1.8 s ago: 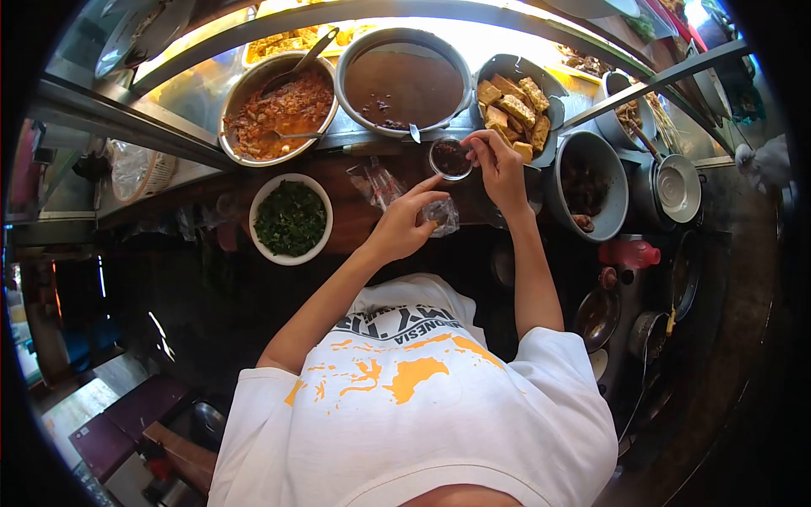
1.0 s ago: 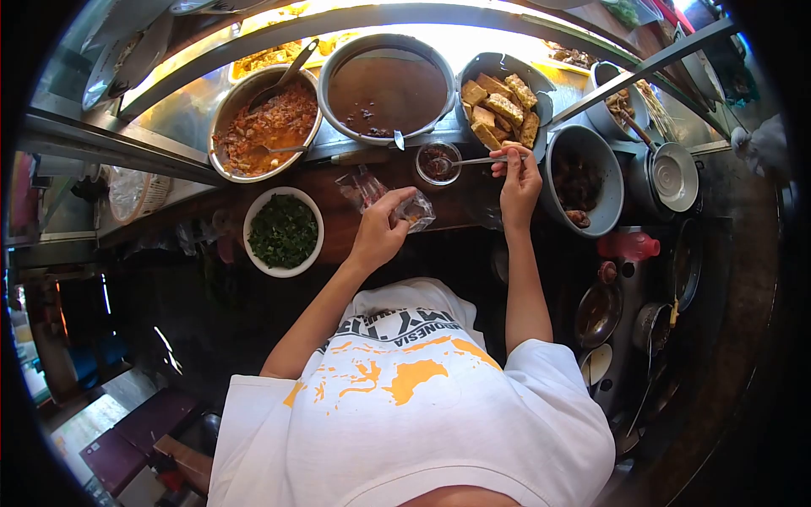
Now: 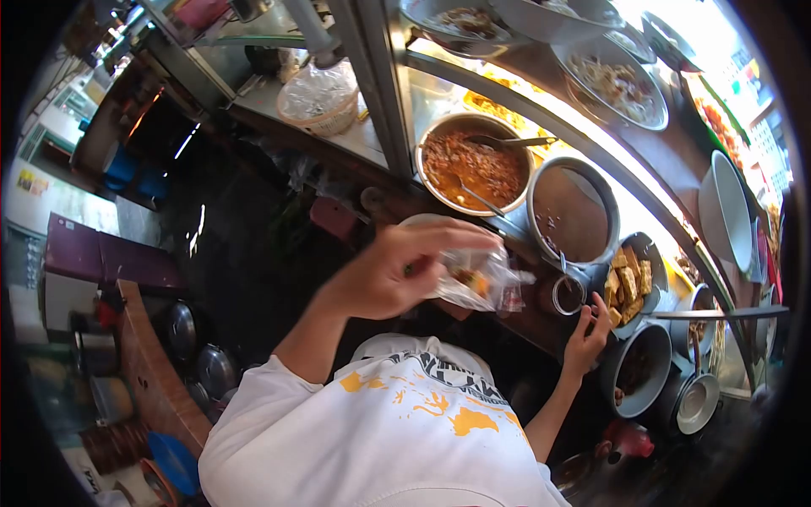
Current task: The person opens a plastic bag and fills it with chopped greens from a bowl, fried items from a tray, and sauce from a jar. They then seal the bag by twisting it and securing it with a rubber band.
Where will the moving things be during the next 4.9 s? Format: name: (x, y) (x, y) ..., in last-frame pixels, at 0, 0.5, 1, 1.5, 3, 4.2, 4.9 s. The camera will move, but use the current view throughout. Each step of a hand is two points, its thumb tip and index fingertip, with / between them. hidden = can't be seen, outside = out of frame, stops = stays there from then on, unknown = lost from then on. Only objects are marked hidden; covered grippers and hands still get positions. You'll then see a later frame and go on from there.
small clear plastic bag: (474, 279) (300, 90) (308, 90) (317, 96) stops
small clear plastic bag: hidden hidden hidden hidden (541, 321) (559, 323) (531, 327)
left hand: (442, 269)/(489, 244) (281, 89)/(295, 62) (287, 84)/(294, 65) (477, 298)/(495, 278) (498, 298)/(505, 288) (579, 307)/(551, 301) (581, 244)/(569, 273)
right hand: (589, 308)/(596, 296) (606, 316)/(615, 305) (583, 309)/(589, 299) (514, 322)/(517, 309) (581, 325)/(584, 320) (577, 298)/(573, 321) (564, 271)/(568, 287)

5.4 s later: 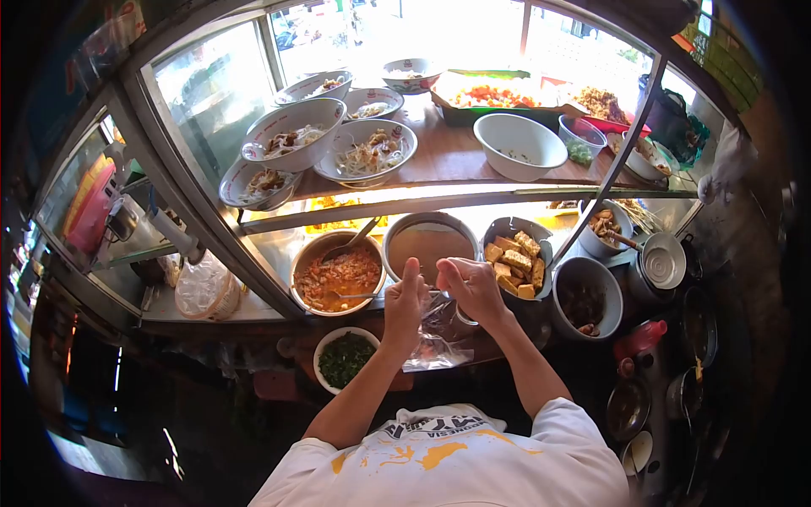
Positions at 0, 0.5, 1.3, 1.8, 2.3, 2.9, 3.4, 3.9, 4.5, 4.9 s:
small clear plastic bag: (437, 332) (431, 338) (445, 336) (443, 336) (448, 340) (445, 329) (487, 205) (520, 95) (548, 54) (506, 50)
left hand: (409, 261)/(413, 298) (426, 298)/(423, 303) (425, 281)/(421, 305) (440, 293)/(434, 296) (437, 291)/(423, 290) (427, 297)/(430, 305) (456, 187)/(443, 194) (493, 41)/(494, 39) (496, 19)/(505, 28) (486, 29)/(495, 30)
right hand: (430, 276)/(439, 280) (445, 311)/(449, 306) (455, 301)/(458, 301) (454, 304)/(457, 297) (453, 302)/(449, 299) (476, 285)/(474, 313) (523, 212)/(521, 206) (526, 63)/(512, 61) (547, 21)/(526, 17) (542, 20)/(528, 22)

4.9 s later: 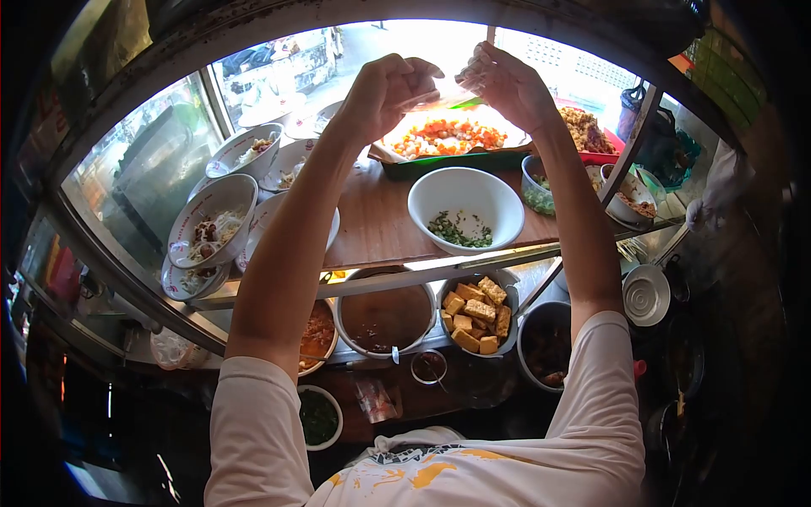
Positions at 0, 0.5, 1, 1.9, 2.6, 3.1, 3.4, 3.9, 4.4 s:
small clear plastic bag: (444, 96) (395, 120) (397, 123) (412, 129) (413, 144) (406, 133) (360, 142) (361, 462) (326, 475)
metal serving spoon: hidden (466, 137) (452, 128) (466, 125) (469, 104) (467, 87) (455, 117) hidden hidden
left hand: (415, 71)/(427, 72) (408, 74)/(409, 84) (405, 98)/(409, 99) (421, 108)/(417, 112) (427, 127)/(418, 124) (427, 98)/(425, 104) (385, 114)/(391, 114) (352, 466)/(364, 451) (318, 479)/(322, 463)
right hand: (494, 48)/(474, 54) (468, 149)/(468, 144) (480, 122)/(470, 123) (490, 122)/(478, 122) (502, 100)/(489, 100) (500, 75)/(492, 77) (476, 123)/(469, 123) (333, 401)/(322, 400) (314, 416)/(310, 412)

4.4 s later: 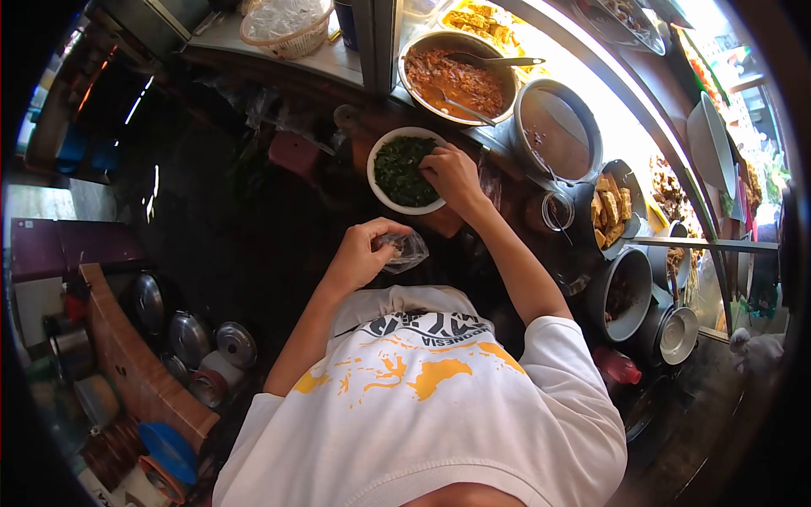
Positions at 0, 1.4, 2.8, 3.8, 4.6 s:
small clear plastic bag: (402, 250) (466, 248) (519, 225) (527, 222) (287, 12)
small metal sauce spoon: (563, 229) (563, 229) (577, 228) (590, 235) (579, 209)
left hand: (388, 250)/(409, 233) (463, 248)/(490, 228) (519, 226)/(539, 213) (525, 222)/(549, 208) (263, 15)/outside
right hand: (426, 172)/(423, 165) (491, 256)/(486, 241) (609, 242)/(598, 237) (616, 256)/(611, 251) (499, 187)/(501, 190)

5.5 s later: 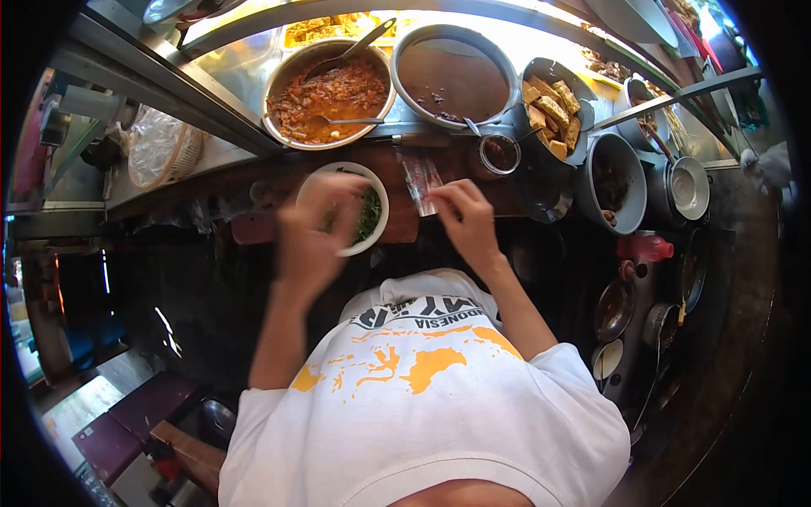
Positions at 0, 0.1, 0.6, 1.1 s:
left hand: (357, 200)/(361, 181) (438, 235)/(449, 210) (430, 214)/(431, 190) (447, 202)/(449, 192)
right hand: (438, 206)/(434, 197) (468, 206)/(463, 198) (443, 209)/(440, 196) (461, 202)/(460, 195)

